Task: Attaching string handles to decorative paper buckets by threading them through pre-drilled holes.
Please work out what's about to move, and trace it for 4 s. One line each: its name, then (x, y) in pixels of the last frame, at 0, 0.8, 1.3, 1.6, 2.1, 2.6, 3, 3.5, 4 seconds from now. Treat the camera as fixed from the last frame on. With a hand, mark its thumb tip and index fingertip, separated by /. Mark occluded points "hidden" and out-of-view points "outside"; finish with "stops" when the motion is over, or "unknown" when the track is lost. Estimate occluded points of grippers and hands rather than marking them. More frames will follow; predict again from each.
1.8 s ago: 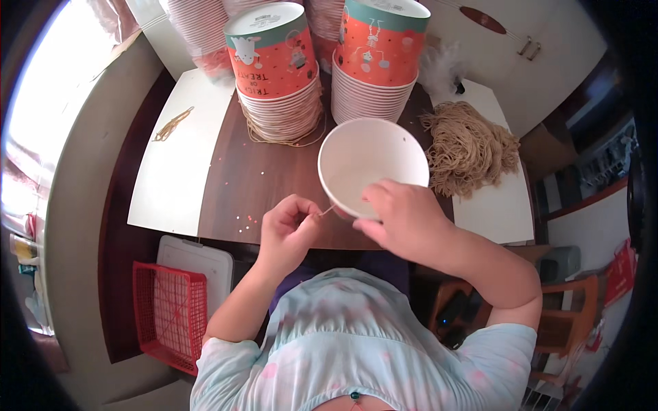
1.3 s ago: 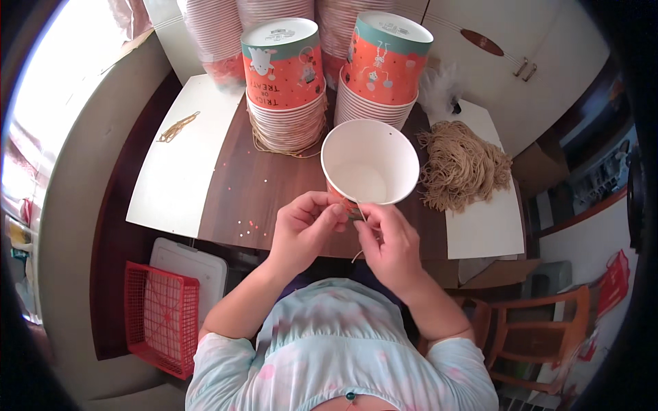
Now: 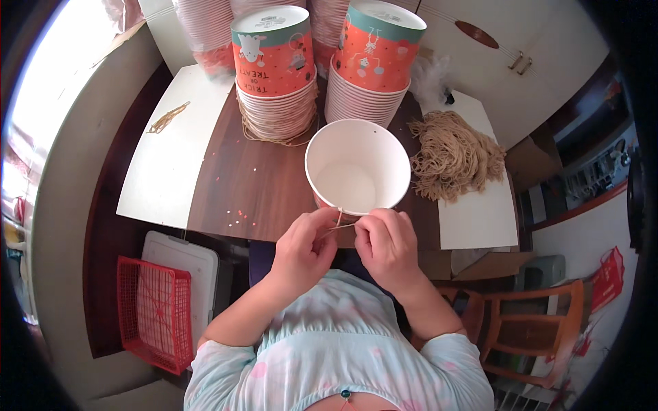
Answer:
orange Halloween paper bucket: (357, 169) (282, 160) (277, 161) (277, 162) (279, 161) (270, 166) (271, 165) (268, 166) (278, 169)
piece of tan twine: (338, 224) (295, 215) (298, 214) (299, 212) (290, 214) (297, 213) (296, 219) (299, 231) (309, 239)
left hand: (333, 234)/(333, 212) (298, 220)/(286, 216) (293, 224)/(287, 218) (298, 226)/(293, 220) (281, 225)/(278, 225) (290, 225)/(286, 227) (289, 226)/(285, 225) (292, 248)/(294, 247) (292, 279)/(295, 279)
right hand: (359, 227)/(360, 224) (305, 218)/(297, 217) (309, 209)/(298, 210) (309, 211)/(301, 212) (311, 204)/(303, 204) (319, 209)/(325, 195) (309, 223)/(309, 219) (312, 231)/(305, 214) (317, 204)/(315, 198)

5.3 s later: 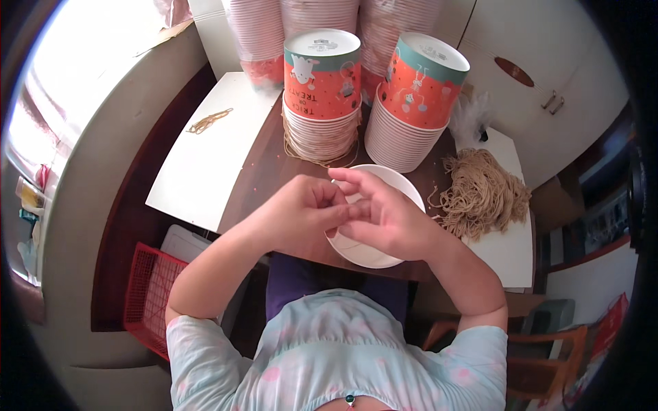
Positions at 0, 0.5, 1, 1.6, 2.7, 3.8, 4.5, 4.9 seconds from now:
orange Halloween paper bucket: (376, 218) (376, 218) (373, 217) (374, 217) (366, 228) (376, 215) (335, 205) (327, 201)
piece of tan twine: (347, 214) (345, 204) (329, 205) (327, 206) (332, 245) (343, 247) (331, 253) (317, 252)
left hand: (353, 208)/(344, 222) (312, 196)/(313, 199) (313, 208)/(317, 204) (316, 212)/(319, 203) (296, 230)/(300, 232) (331, 251)/(332, 246) (330, 261)/(327, 258) (313, 260)/(308, 258)
right hand: (345, 223)/(336, 174) (347, 208)/(347, 207) (336, 207)/(336, 205) (337, 205)/(337, 204) (360, 272)/(354, 237) (352, 256)/(354, 249) (340, 262)/(339, 252) (333, 253)/(317, 249)

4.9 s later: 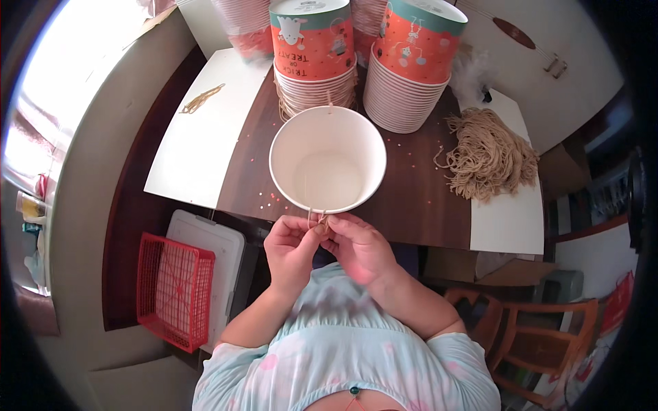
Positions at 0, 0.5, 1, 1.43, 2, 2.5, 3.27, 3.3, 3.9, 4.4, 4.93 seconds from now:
orange Halloween paper bucket: (327, 160) (334, 159) (335, 159) (328, 158) (320, 159) (318, 152) (316, 153) (314, 153) (306, 162) (324, 158) (273, 135)
piece of tan twine: (321, 218) (329, 182) (330, 186) (323, 187) (309, 197) (310, 193) (308, 192) (307, 192) (303, 186) (301, 196) (273, 199)
left hand: (317, 227)/(311, 225) (320, 227)/(318, 218) (319, 225)/(317, 219) (316, 231)/(318, 224) (308, 222)/(305, 221) (312, 225)/(311, 219) (307, 218)/(305, 217) (307, 218)/(306, 217) (312, 228)/(311, 230) (289, 214)/(295, 223) (270, 225)/(269, 236)
right hand: (338, 218)/(321, 215) (338, 216)/(324, 212) (337, 215)/(326, 210) (334, 211)/(322, 210) (336, 217)/(335, 212) (328, 219)/(327, 210) (342, 214)/(338, 207) (342, 214)/(339, 206) (319, 230)/(314, 218) (332, 215)/(329, 205) (367, 121)/(392, 83)

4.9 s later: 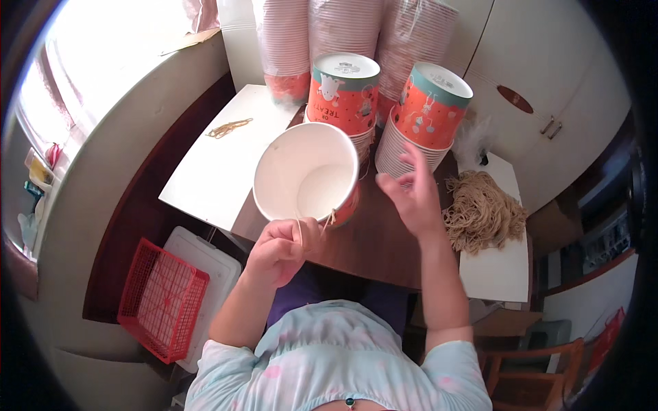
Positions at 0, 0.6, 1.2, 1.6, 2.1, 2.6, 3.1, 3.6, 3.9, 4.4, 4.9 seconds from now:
orange Halloween paper bucket: (309, 177) (328, 183) (305, 81) (350, 69) (345, 93) stops
orange Halloween paper bucket: (432, 106) (432, 106) (432, 106) (432, 106) (429, 108) (485, 30) (379, 203) (376, 213) stops
piece of tan twine: (301, 228) (338, 273) hidden hidden hidden hidden hidden hidden hidden hidden hidden
piece of tan twine: hidden hidden hidden hidden hidden hidden (434, 215) (437, 193) (443, 186) (485, 184) (495, 120)
left hand: (296, 248)/(292, 258) (323, 309)/(323, 296) (283, 109)/(238, 11) (346, 81)/(312, 28) (326, 132)/(302, 95) (374, 188)/(371, 156) (371, 245)/(368, 237) (373, 257)/(374, 241) (440, 194)/(433, 188) (409, 179)/(408, 176) (413, 175)/(413, 169)
right hand: (381, 177)/(403, 148) (381, 170)/(374, 134) (414, 125)/(377, 50) (362, 70)/(379, 49) (436, 113)/(447, 95) (522, 50)/(535, 48) (440, 219)/(442, 218) (442, 198)/(442, 199) (446, 187)/(448, 189) (554, 121)/(544, 121) unknown

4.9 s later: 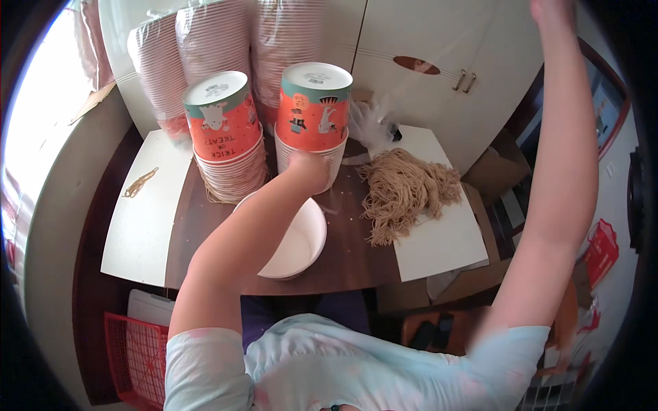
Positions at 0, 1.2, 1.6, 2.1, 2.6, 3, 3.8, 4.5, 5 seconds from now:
orange Halloween paper bucket: (279, 233) (279, 233) (279, 233) (279, 233) (279, 233) (279, 233) (290, 255) (316, 252) (312, 252)
piece of tan twine: (396, 92) (316, 239) (318, 248) (311, 285) (323, 267) (327, 249) (320, 223) (311, 210) (348, 228)
left hand: (320, 176)/(320, 169) (299, 247)/(303, 248) (293, 250)/(300, 237) (296, 289)/(296, 284) (288, 315)/(290, 304) (289, 210)/(299, 192) (279, 211)/(277, 206) (279, 236)/(286, 222) (256, 242)/(267, 234)

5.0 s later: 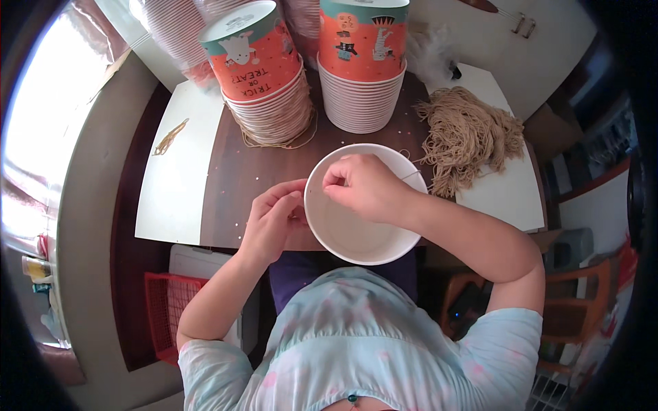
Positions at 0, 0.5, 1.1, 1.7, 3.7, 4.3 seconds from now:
orange Halloween paper bucket: (365, 204) (366, 204) (370, 204) (349, 163) (344, 185) (335, 185)
piece of tan twine: (407, 176) (404, 173) (328, 200) (323, 217) (338, 240) (343, 243)
left hand: (297, 192)/(310, 182) (300, 200)/(308, 185) (306, 209)/(305, 203) (303, 226)/(307, 230) (330, 246)/(330, 237) (338, 244)/(335, 232)
right hand: (329, 190)/(329, 190) (325, 189)/(326, 190) (325, 215)/(326, 196) (359, 216)/(363, 207) (346, 244)/(345, 237) (359, 248)/(358, 243)

